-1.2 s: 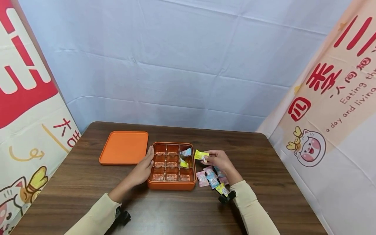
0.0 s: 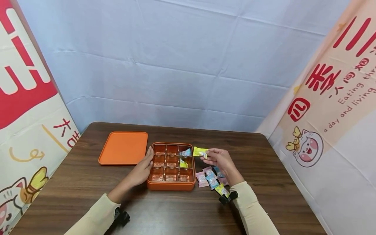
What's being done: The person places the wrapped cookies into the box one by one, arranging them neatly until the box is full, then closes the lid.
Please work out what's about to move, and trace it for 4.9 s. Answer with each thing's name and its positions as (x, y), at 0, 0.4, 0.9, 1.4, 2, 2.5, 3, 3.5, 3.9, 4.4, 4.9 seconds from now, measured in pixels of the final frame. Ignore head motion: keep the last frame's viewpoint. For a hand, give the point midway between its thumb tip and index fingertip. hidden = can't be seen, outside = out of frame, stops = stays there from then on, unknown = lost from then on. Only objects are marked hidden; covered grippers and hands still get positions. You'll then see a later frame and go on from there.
yellow wrapped cookie: (201, 153) (197, 153) (193, 154) (189, 154) (185, 155) (181, 157) (178, 159) (176, 160) (173, 163) stops
right hand: (209, 152) (206, 152) (203, 153) (199, 153) (195, 154) (191, 155) (188, 157) (186, 157) (184, 158) (185, 158) (188, 157)

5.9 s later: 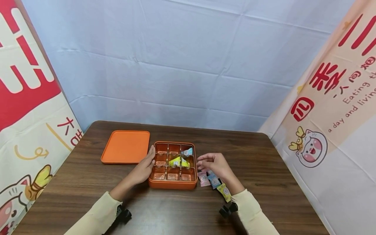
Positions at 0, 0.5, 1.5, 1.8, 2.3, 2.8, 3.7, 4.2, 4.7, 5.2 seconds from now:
pink wrapped cookie: (204, 179) (204, 179) (204, 179) (203, 179) (205, 179) (206, 179) (205, 175) (206, 171) (206, 166) (204, 165)
right hand: (203, 161) (205, 167) (204, 176) (204, 177) (206, 176) (208, 175) (210, 171) (212, 167) (212, 164) (211, 162)

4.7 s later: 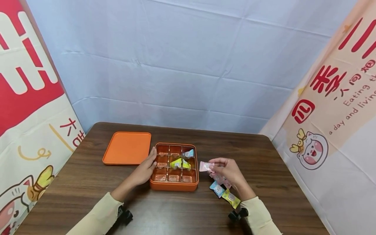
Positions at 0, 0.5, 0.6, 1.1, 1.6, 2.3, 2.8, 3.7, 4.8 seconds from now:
pink wrapped cookie: (207, 167) (205, 167) (205, 166) (201, 166) (197, 169) (194, 172) (192, 173) (189, 178) (189, 178)
right hand: (213, 165) (212, 164) (212, 164) (208, 164) (203, 166) (200, 169) (198, 169) (197, 168) (214, 163)

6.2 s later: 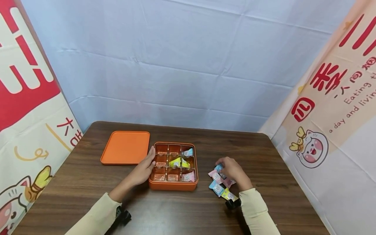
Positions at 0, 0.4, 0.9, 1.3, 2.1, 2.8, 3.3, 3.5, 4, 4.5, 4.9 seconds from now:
blue wrapped cookie: (220, 170) (220, 170) (221, 170) (218, 168) (215, 167) (213, 160) (207, 156) (206, 155) (197, 151) (189, 149) (183, 148)
right hand: (223, 168) (223, 167) (223, 165) (223, 166) (222, 163) (221, 159) (216, 154) (214, 152) (206, 148) (198, 146) (192, 146)

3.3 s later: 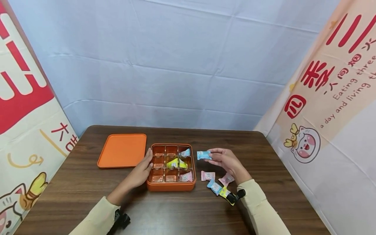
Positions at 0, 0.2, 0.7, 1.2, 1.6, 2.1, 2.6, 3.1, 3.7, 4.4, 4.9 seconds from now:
blue wrapped cookie: (204, 155) (203, 154) (194, 151) (187, 149) (180, 149) (178, 150) (177, 149) (175, 149) (173, 149) (173, 153) (173, 153)
right hand: (213, 153) (211, 151) (203, 148) (195, 147) (189, 146) (187, 147) (185, 147) (184, 146) (181, 146) (181, 146) (187, 146)

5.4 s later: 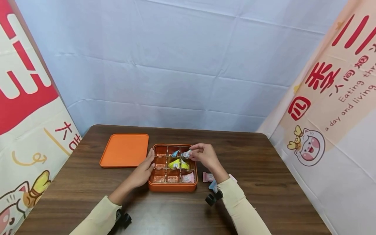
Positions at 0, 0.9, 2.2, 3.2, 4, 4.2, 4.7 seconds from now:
right hand: (194, 150) (199, 154) (213, 168) (215, 174) (216, 176) (216, 176) (217, 172)

